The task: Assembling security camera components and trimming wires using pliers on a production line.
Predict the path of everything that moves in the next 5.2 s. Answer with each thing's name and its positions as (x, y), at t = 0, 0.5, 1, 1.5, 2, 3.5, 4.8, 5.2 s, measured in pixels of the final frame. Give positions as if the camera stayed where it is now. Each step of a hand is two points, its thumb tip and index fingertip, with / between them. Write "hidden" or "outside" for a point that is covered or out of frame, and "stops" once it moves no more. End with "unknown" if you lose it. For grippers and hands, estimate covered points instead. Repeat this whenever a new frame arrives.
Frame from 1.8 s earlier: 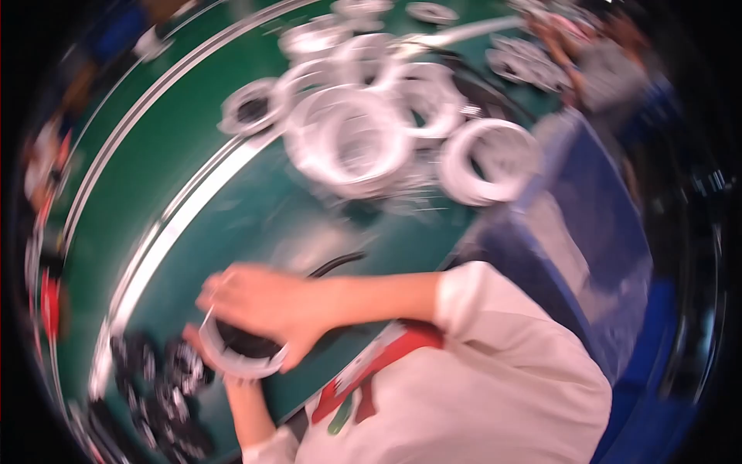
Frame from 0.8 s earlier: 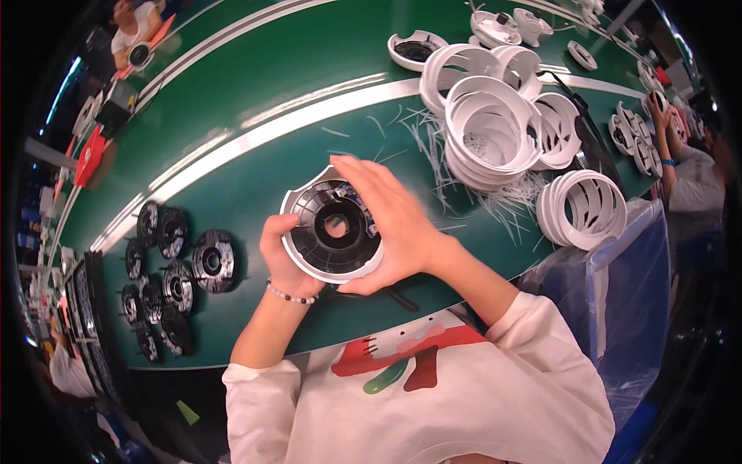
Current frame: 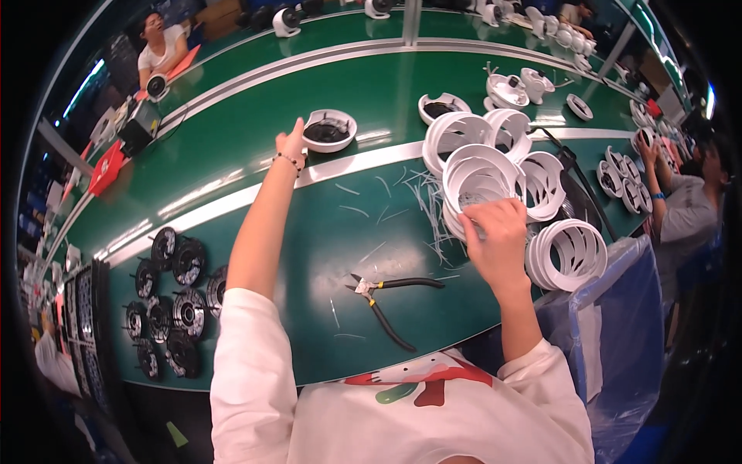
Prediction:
white ring with black disc fitted: (329, 130) (505, 104) stops
white plastic ring: (482, 183) (369, 277) (384, 309) (376, 254) (346, 270) (429, 104) stops
black disc with circuit board: (218, 290) (229, 290) (286, 257) (322, 253) (342, 270) (429, 104) stops
white plastic ring: hidden (484, 193) (484, 193) (484, 193) (484, 193) (484, 197) (352, 296) (332, 295)
black disc with circuit board: (189, 261) (189, 261) (189, 261) (189, 261) (189, 261) (189, 261) (282, 254) (269, 246)
left hand: (292, 121)/(285, 132) (224, 288)/(222, 258) (262, 252)/(253, 231) (302, 260)/(298, 255) (297, 246)/(343, 239) (251, 137)/(240, 139) (269, 245)/(267, 241) (257, 244)/(254, 240)
right hand: (464, 219)/(469, 215) (392, 318)/(397, 305) (383, 346)/(378, 280) (362, 306)/(407, 212) (337, 328)/(376, 222) (489, 241)/(486, 233) (369, 335)/(361, 253) (343, 331)/(327, 252)

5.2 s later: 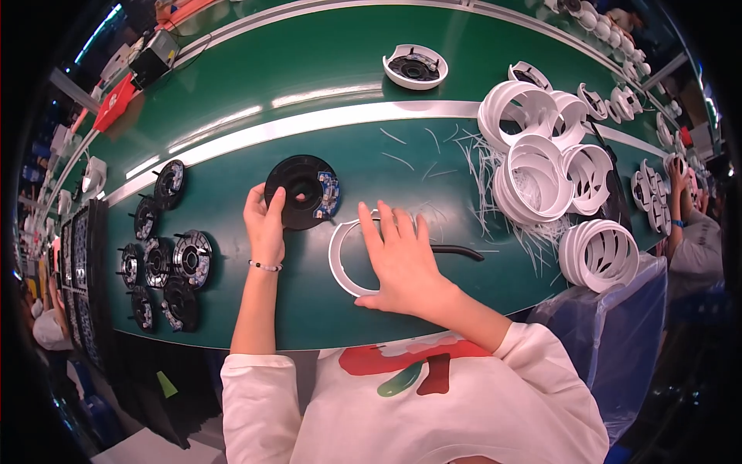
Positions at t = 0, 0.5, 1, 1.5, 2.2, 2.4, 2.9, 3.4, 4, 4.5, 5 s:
white plastic ring: (370, 255) (371, 205) (341, 241) (346, 229) (334, 68) (474, 65) stops
black disc with circuit board: (303, 191) (365, 201) (340, 239) (353, 227) (333, 67) (474, 65) stops
white plastic ring: (538, 176) (538, 176) (538, 176) (538, 176) (532, 178) (537, 176) (384, 239) (380, 234) (393, 203) (377, 207) (375, 215)
black disc with circuit board: (192, 259) (192, 259) (192, 259) (192, 259) (192, 259) (192, 259) (190, 259) (241, 217) (309, 200) (374, 207) (370, 215)
left hand: (281, 187)/(277, 181) (312, 214)/(340, 191) (295, 204)/(343, 193) (294, 217)/(352, 186) (290, 65)/(302, 69) (266, 78)/(258, 81) (194, 278)/(176, 253) (235, 219)/(203, 202) (296, 191)/(288, 168) (311, 176)/(370, 169) (325, 188)/(364, 175)
right hand: (369, 295)/(366, 205) (352, 258)/(415, 152) (346, 293)/(357, 182) (341, 284)/(370, 184) (505, 212)/(514, 204) (513, 209)/(521, 204) (417, 278)/(403, 277) (387, 278)/(393, 194) (373, 257)/(429, 162) (365, 265)/(427, 151) (373, 273)/(406, 158)

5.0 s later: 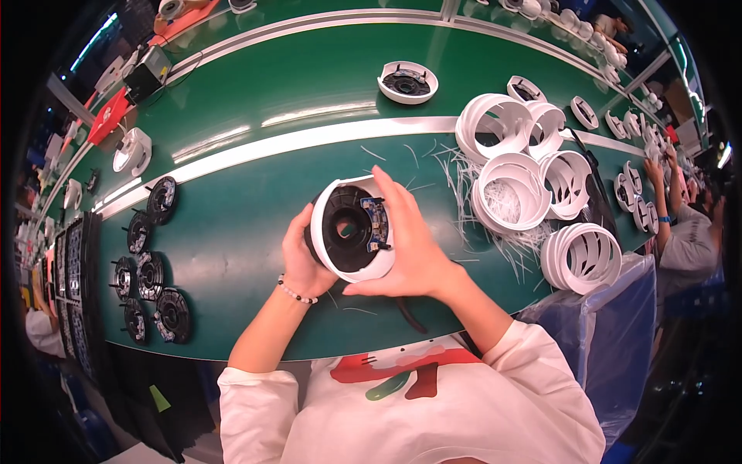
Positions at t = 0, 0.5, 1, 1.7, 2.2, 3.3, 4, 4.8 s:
white plastic ring: (354, 229) (346, 226) (355, 220) (294, 89) (469, 65) stops
black disc with circuit board: (349, 229) (345, 225) (350, 224) (293, 89) (469, 65) stops
white plastic ring: (512, 191) (512, 191) (512, 191) (512, 191) (514, 187) (332, 293) (331, 263) (332, 228)
black disc with circuit board: (173, 314) (173, 314) (173, 314) (173, 314) (173, 314) (205, 300) (248, 243) (326, 229)
left hand: (308, 205)/(345, 191) (274, 201)/(345, 182) (317, 214)/(343, 181) (252, 92)/(258, 91) (134, 215)/(135, 198) (206, 283)/(182, 285) (226, 251)/(226, 242) (291, 252)/(321, 211)
right hand: (354, 284)/(382, 174) (344, 280)/(365, 172) (337, 271)/(382, 171) (500, 233)/(521, 209) (504, 221)/(515, 217) (368, 329)/(362, 322) (362, 304)/(351, 259) (334, 298)/(377, 176)

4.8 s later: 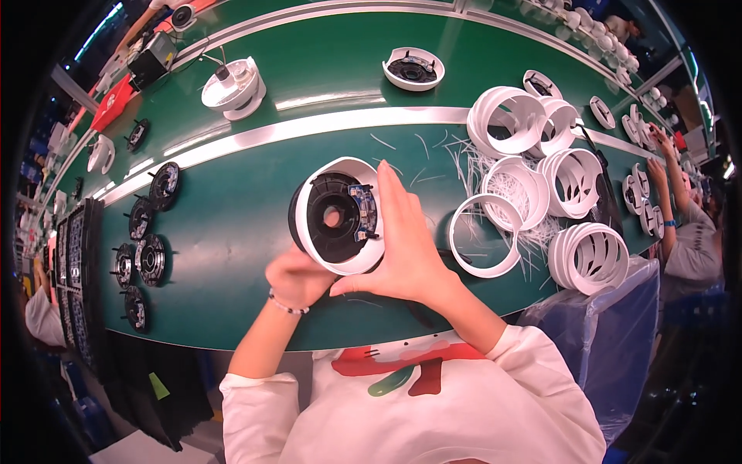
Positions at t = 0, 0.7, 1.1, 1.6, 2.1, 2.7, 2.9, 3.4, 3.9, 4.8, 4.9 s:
white plastic ring: (342, 216) (354, 214) (347, 212) (349, 194) (265, 99) (256, 92) stops
black disc with circuit board: (335, 217) (353, 215) (347, 214) (348, 194) (265, 98) (255, 92) stops
black and yellow cutting pliers: (409, 257) (409, 257) (409, 257) (409, 257) (409, 257) (431, 251) (455, 256) (487, 219) (454, 173) (438, 232) (442, 236)
white camera housing with wires: (233, 88) (233, 88) (233, 88) (233, 88) (233, 88) (233, 88) (335, 51) (395, 112) (403, 166) (391, 45) (394, 33)
left hand: (298, 240)/(331, 198) (303, 183)/(356, 177) (279, 192)/(353, 178) (318, 188)/(343, 153) (230, 103)/(238, 99) (333, 89)/(339, 106) (336, 71)/(354, 83) (349, 156)/(362, 133) (351, 207)/(363, 166) (384, 80)/(387, 67) (382, 73)/(365, 46)
right hand: (341, 288)/(391, 164) (348, 281)/(387, 161) (339, 267)/(382, 153) (331, 244)/(402, 151) (405, 308)/(428, 236) (449, 285)/(448, 242) (484, 287)/(435, 267) (517, 273)/(451, 235) (501, 202)/(434, 189) (483, 275)/(422, 242) (481, 275)/(423, 241)

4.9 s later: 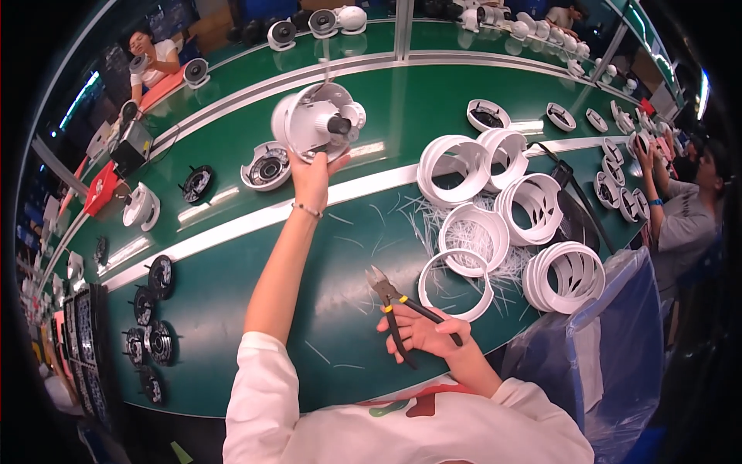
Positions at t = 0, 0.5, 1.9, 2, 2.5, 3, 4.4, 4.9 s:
white plastic ring: (456, 285) (456, 285) (456, 285) (456, 285) (456, 285) (430, 281) (356, 267) (352, 276)
black disc with circuit board: (197, 183) (197, 183) (243, 166) (235, 169) (275, 223) (269, 226) (347, 266) (346, 281)
black and yellow cutting pliers: (394, 303) (405, 285) (377, 334) (358, 336) (336, 352) stops
white camera housing with wires: (318, 121) (358, 140) (382, 111) stops
left hand: (324, 153)/(305, 129) (315, 129)/(269, 95) (227, 161)/(213, 157) (227, 164)/(222, 157) (255, 233)/(252, 218) (257, 240)/(252, 226) (339, 274)/(335, 241) (314, 238)/(354, 232)
right hand: (443, 327)/(386, 306) (452, 314)/(395, 294) (416, 364)/(368, 335) (392, 373)/(363, 320) (372, 345)/(382, 327) (419, 325)/(422, 320) (340, 301)/(397, 207) (341, 313)/(385, 214)

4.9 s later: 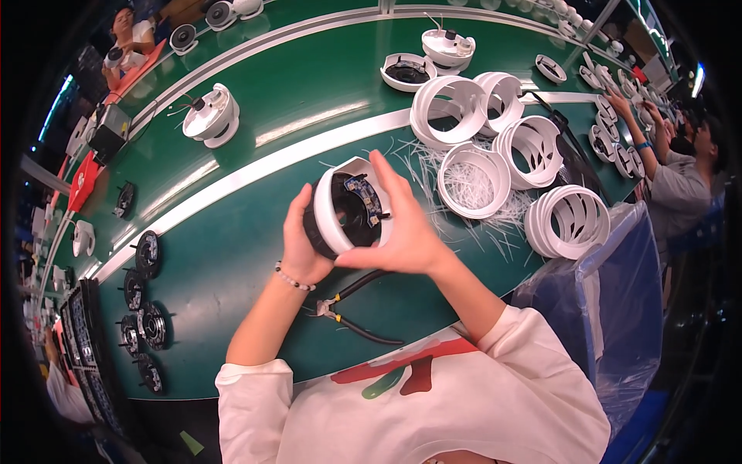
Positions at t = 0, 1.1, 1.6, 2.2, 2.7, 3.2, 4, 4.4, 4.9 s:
white plastic ring: (351, 210) (314, 103) (334, 76) (334, 76) (334, 76) (334, 76) hidden hidden hidden
black disc with circuit board: (347, 212) (310, 99) (334, 75) (334, 75) (334, 75) (334, 75) hidden hidden hidden
black and yellow cutting pliers: (336, 310) (336, 310) (344, 316) (358, 202) (366, 196) (416, 246) (409, 238) (404, 236) (378, 276)
white camera housing with wires: (211, 116) (211, 116) (240, 88) (296, 157) (323, 185) (248, 131) (234, 101) stops
black disc with circuit board: (125, 200) (125, 200) (125, 200) (125, 200) (125, 200) (125, 200) (180, 156) (185, 170) (175, 276)
left hand: (304, 186)/(345, 177) (290, 97)/(312, 95) (267, 97)/(276, 98) (286, 209)/(286, 176) (300, 229)/(300, 193) (254, 179)/(218, 150) (222, 131)/(209, 131) (202, 185)/(191, 176) (154, 318)/(139, 318)
right hand: (338, 264)/(378, 154) (360, 329)/(349, 255) (397, 324)/(365, 288) (402, 219)/(352, 240) (404, 207)/(359, 238) (453, 264)/(389, 282) (455, 257)/(400, 263) (446, 254)/(397, 263) (403, 298)/(388, 262)

